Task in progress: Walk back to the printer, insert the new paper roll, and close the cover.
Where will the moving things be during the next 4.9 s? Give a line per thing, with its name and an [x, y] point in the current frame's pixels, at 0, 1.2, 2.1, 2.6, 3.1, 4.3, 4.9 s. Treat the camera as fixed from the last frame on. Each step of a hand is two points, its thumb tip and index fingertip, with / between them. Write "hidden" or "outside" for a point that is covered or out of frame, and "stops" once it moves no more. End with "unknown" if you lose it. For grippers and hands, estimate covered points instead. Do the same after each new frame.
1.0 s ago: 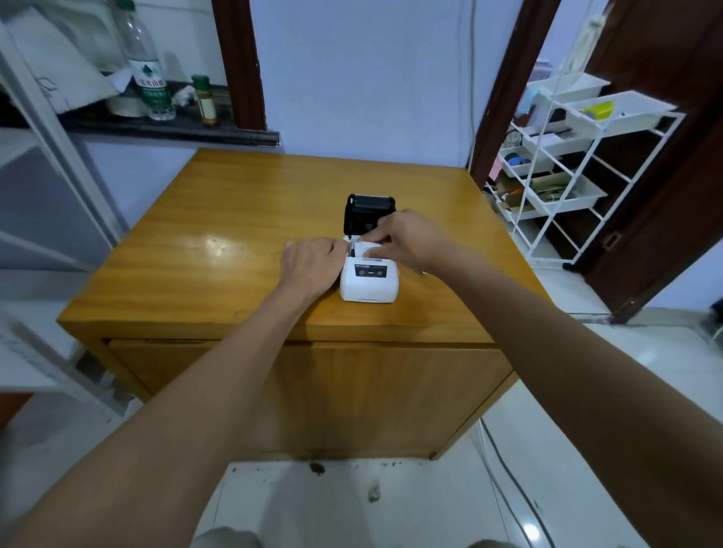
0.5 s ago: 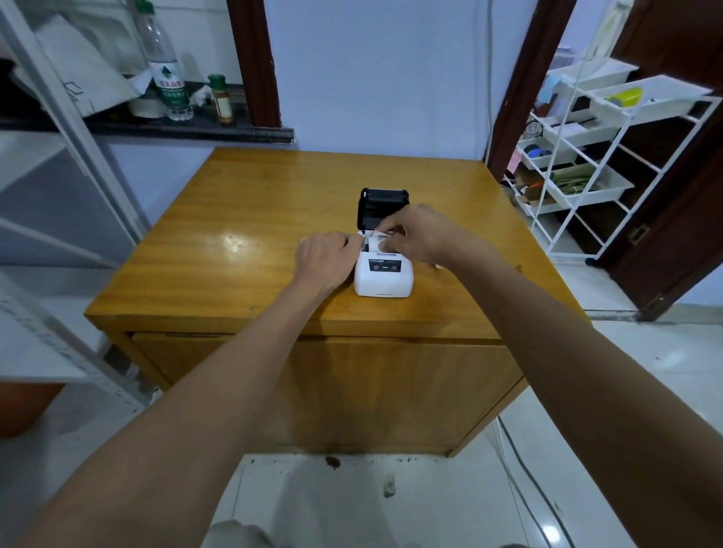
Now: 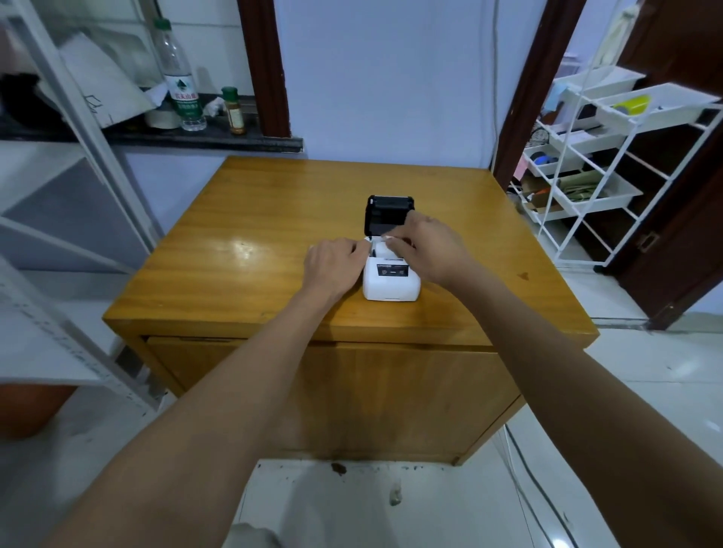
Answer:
black printer cover: [389, 214] [389, 214] [392, 220] [391, 240] stops
left hand: [360, 236]/[351, 269] [383, 242]/[355, 264] [386, 247]/[354, 264] [385, 248]/[353, 266] [386, 246]/[355, 266] [378, 239]/[353, 265] [378, 239]/[356, 265]
right hand: [389, 238]/[388, 245] [416, 279]/[402, 259] [423, 211]/[405, 203] [428, 248]/[402, 237] [427, 261]/[402, 243] [409, 251]/[401, 252] [410, 244]/[403, 227]

